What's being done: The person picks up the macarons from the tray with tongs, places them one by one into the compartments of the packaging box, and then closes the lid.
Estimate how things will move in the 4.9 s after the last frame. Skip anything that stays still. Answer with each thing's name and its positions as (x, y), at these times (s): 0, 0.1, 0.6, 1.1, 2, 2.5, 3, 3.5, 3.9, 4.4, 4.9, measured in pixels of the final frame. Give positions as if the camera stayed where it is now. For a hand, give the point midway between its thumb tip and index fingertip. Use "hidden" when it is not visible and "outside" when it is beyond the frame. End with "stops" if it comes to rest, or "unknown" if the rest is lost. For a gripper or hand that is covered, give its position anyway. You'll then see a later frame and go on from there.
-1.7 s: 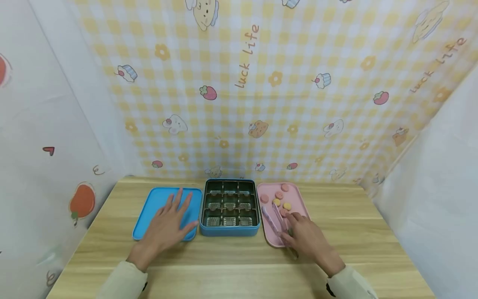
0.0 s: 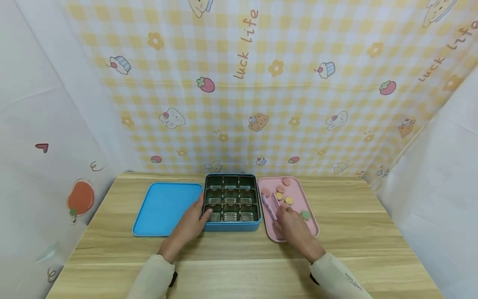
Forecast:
pink tongs: (273, 207) (273, 206) (272, 204) (272, 204) (272, 204) (271, 203) (272, 203) (274, 196) (271, 189) (257, 186) (241, 186)
pink macaron: (266, 193) (266, 193) (266, 193) (266, 193) (266, 193) (267, 192) (267, 192) (269, 185) (266, 178) (249, 174) (233, 175)
right hand: (276, 221) (275, 220) (275, 217) (275, 217) (274, 216) (275, 217) (274, 211) (276, 205) (274, 201) (258, 195) (242, 194)

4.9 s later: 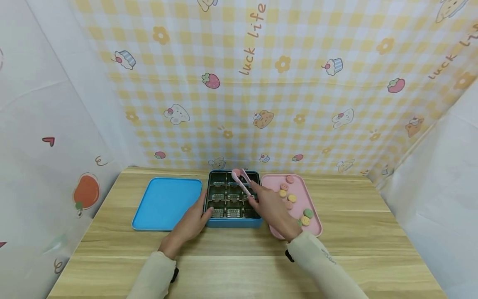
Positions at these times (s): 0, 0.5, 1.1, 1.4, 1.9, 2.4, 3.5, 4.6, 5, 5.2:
pink tongs: (245, 184) (232, 187) (228, 188) (228, 187) (232, 186) (258, 181) (297, 188) (295, 188) (294, 187) (292, 185)
pink macaron: (237, 173) (225, 178) (221, 179) (221, 180) (218, 183) stops
right hand: (246, 192) (235, 195) (230, 195) (230, 194) (234, 194) (262, 192) (300, 191) (298, 194) (296, 194) (294, 195)

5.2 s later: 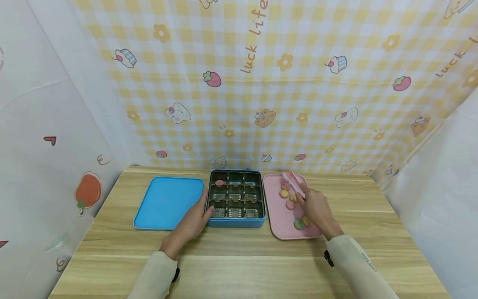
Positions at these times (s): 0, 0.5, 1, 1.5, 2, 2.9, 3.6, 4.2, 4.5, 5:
pink tongs: (294, 185) (286, 182) (274, 182) (257, 184) (247, 187) (246, 187) (266, 181) (286, 187) (291, 190) (292, 194)
pink macaron: (287, 175) (278, 172) (267, 172) (249, 174) (239, 179) stops
right hand: (296, 195) (287, 192) (279, 195) (261, 194) (251, 193) (248, 192) (269, 188) (287, 195) (292, 198) (295, 200)

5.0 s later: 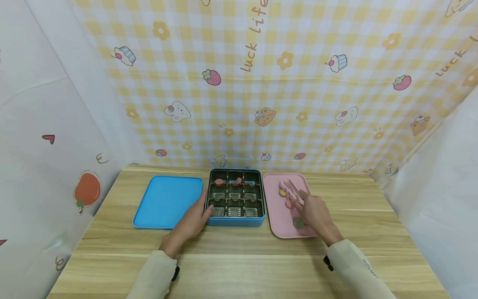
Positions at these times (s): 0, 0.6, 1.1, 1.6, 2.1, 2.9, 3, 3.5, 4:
pink tongs: (292, 193) (290, 192) (289, 191) (283, 186) (272, 184) (261, 187) stops
pink macaron: (285, 184) (284, 183) (283, 183) (277, 176) (265, 175) (253, 178) (253, 178) (253, 179) (249, 182)
right hand: (294, 199) (292, 200) (290, 201) (285, 196) (275, 191) (265, 192) stops

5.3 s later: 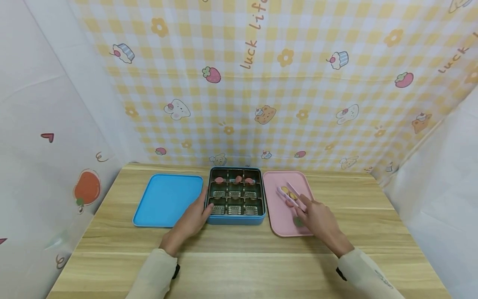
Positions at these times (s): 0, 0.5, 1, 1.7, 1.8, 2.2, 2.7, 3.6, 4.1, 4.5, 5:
pink tongs: (291, 196) (292, 197) (291, 196) (287, 190) (286, 189) (277, 192) (269, 196) (265, 199) (276, 194) (292, 196) (303, 202)
yellow macaron: (285, 189) (285, 189) (283, 187) (278, 181) (277, 180) (269, 182) (259, 187) (253, 192) (250, 195) stops
right hand: (296, 204) (297, 205) (295, 203) (290, 200) (289, 202) (284, 199) (275, 205) (272, 207) (282, 204) (297, 205) (308, 210)

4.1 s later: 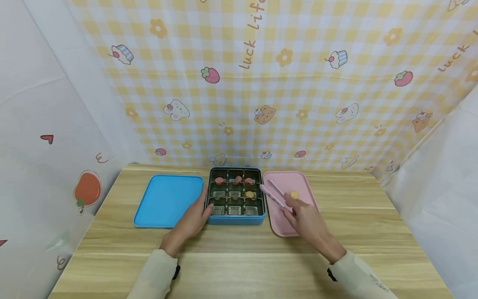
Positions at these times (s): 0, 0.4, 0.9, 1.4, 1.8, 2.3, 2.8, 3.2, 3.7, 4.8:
pink tongs: (276, 194) (291, 196) (303, 202) (304, 202) (305, 202) (300, 200) (290, 192) (277, 188) (263, 191) (249, 199)
yellow macaron: (294, 194) (294, 194) (294, 194) (296, 193) (297, 192) (291, 189) (281, 182) (269, 178) (254, 182) (238, 192)
right hand: (282, 204) (297, 205) (308, 210) (309, 209) (309, 210) (305, 207) (294, 202) (283, 196) (269, 199) (254, 207)

